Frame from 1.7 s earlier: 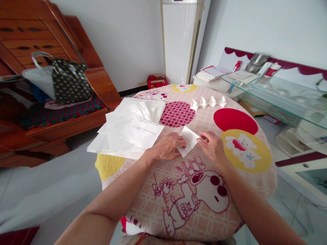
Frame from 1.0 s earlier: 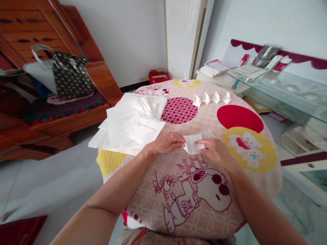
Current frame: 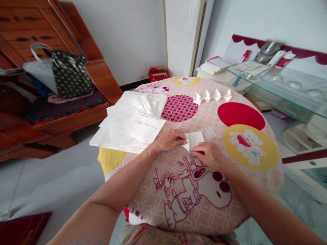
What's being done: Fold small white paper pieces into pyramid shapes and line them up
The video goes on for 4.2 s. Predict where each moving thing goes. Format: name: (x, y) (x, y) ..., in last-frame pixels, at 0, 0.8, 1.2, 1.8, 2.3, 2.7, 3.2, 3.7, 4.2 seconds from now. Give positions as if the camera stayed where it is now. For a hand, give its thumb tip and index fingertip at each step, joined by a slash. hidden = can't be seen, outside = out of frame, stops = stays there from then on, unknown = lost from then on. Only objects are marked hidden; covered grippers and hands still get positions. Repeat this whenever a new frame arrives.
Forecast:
left hand: (187, 142)/(184, 145) (186, 140)/(184, 141) (185, 139)/(184, 142) (184, 140)/(183, 142) (184, 140)/(183, 142) (185, 140)/(184, 141) (184, 140)/(186, 137) (185, 140)/(186, 126) (186, 140)/(186, 124)

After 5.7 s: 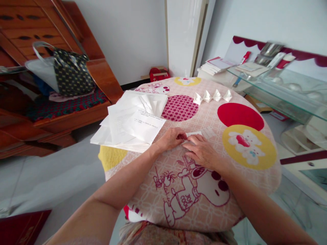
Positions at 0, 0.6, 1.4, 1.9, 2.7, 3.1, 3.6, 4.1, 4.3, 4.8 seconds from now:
left hand: (181, 140)/(186, 140) (181, 140)/(185, 140) (187, 144)/(188, 149) (184, 147)/(189, 154) (183, 146)/(191, 152) (184, 148)/(192, 154) (183, 149)/(192, 155) (186, 152)/(192, 155) stops
right hand: (187, 153)/(184, 150) (198, 151)/(194, 152) (201, 148)/(195, 151) (198, 141)/(197, 146) (195, 140)/(196, 144) (195, 140)/(196, 144) (196, 138)/(196, 143) (196, 138)/(196, 142) (196, 138)/(195, 142) (197, 143)/(195, 146)

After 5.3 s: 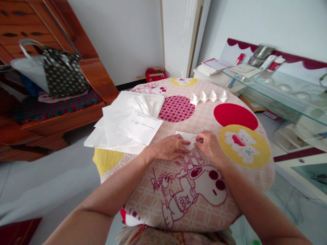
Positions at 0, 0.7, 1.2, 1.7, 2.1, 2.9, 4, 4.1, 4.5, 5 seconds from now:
left hand: (183, 155)/(189, 155) (184, 155)/(190, 155) (185, 155)/(190, 154) (185, 155)/(190, 155) (186, 155)/(190, 155) (185, 155)/(190, 155) (185, 155)/(192, 151) (184, 155)/(192, 152) (184, 154)/(191, 153) (178, 144)/(175, 149)
right hand: (197, 143)/(197, 144) (200, 136)/(195, 135) (199, 137)/(195, 138) (203, 134)/(200, 131) (203, 134)/(200, 132) (199, 136)/(198, 140) (194, 138)/(191, 142) (194, 138)/(192, 144) (193, 141)/(191, 146) (190, 144)/(188, 147)

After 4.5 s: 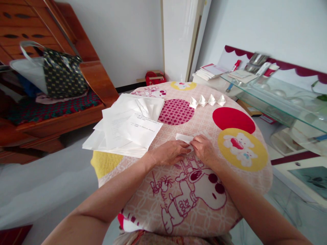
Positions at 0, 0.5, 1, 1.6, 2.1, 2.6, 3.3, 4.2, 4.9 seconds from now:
small white folded paper: (187, 141) (185, 143) (186, 144) (187, 144) (188, 144) (191, 143) (187, 143) (186, 143) (190, 133)
left hand: (184, 157)/(190, 156) (178, 147)/(175, 152) (183, 144)/(187, 146) (178, 145)/(184, 144) (180, 144)/(188, 143) (180, 145)/(187, 144) (183, 138)/(184, 134) (182, 140)/(182, 136) (182, 133)/(183, 133)
right hand: (192, 144)/(191, 149) (190, 147)/(187, 150) (189, 148)/(186, 149) (193, 146)/(191, 152) (191, 142)/(191, 143) (206, 147)/(208, 147) (190, 142)/(192, 143) (191, 142)/(192, 144) (200, 133)/(197, 135)

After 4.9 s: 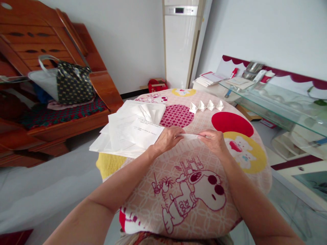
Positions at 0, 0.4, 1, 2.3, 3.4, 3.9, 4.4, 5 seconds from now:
small white folded paper: (190, 136) (187, 147) stops
left hand: (182, 136)/(183, 136) (178, 152)/(179, 152) (180, 150)/(181, 153) (179, 146)/(177, 148) (178, 146)/(177, 148) (184, 151)/(189, 153) (185, 152)/(192, 153) (183, 153)/(191, 155)
right hand: (200, 136)/(197, 138) (197, 153)/(194, 157) (197, 152)/(195, 154) (195, 147)/(198, 150) (195, 147)/(197, 149) (195, 147)/(197, 149) (198, 144)/(195, 145) (195, 149)/(194, 151)

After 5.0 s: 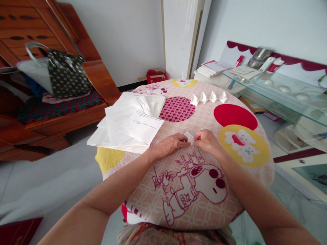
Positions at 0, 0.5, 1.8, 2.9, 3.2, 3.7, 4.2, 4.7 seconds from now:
small white folded paper: (190, 138) (190, 138) (186, 139) (185, 141) (185, 148) (187, 132) stops
left hand: (184, 146)/(191, 149) (182, 145)/(191, 147) (174, 142)/(183, 139) (178, 130)/(184, 128) (179, 127)/(184, 125) (182, 124)/(182, 123) (182, 124)/(178, 118) (180, 122)/(180, 120)
right hand: (196, 143)/(195, 144) (198, 140)/(194, 142) (191, 142)/(193, 142) (187, 140)/(186, 137) (186, 140)/(188, 140) (193, 127)/(196, 128) (192, 128)/(195, 130) (191, 129)/(194, 130)

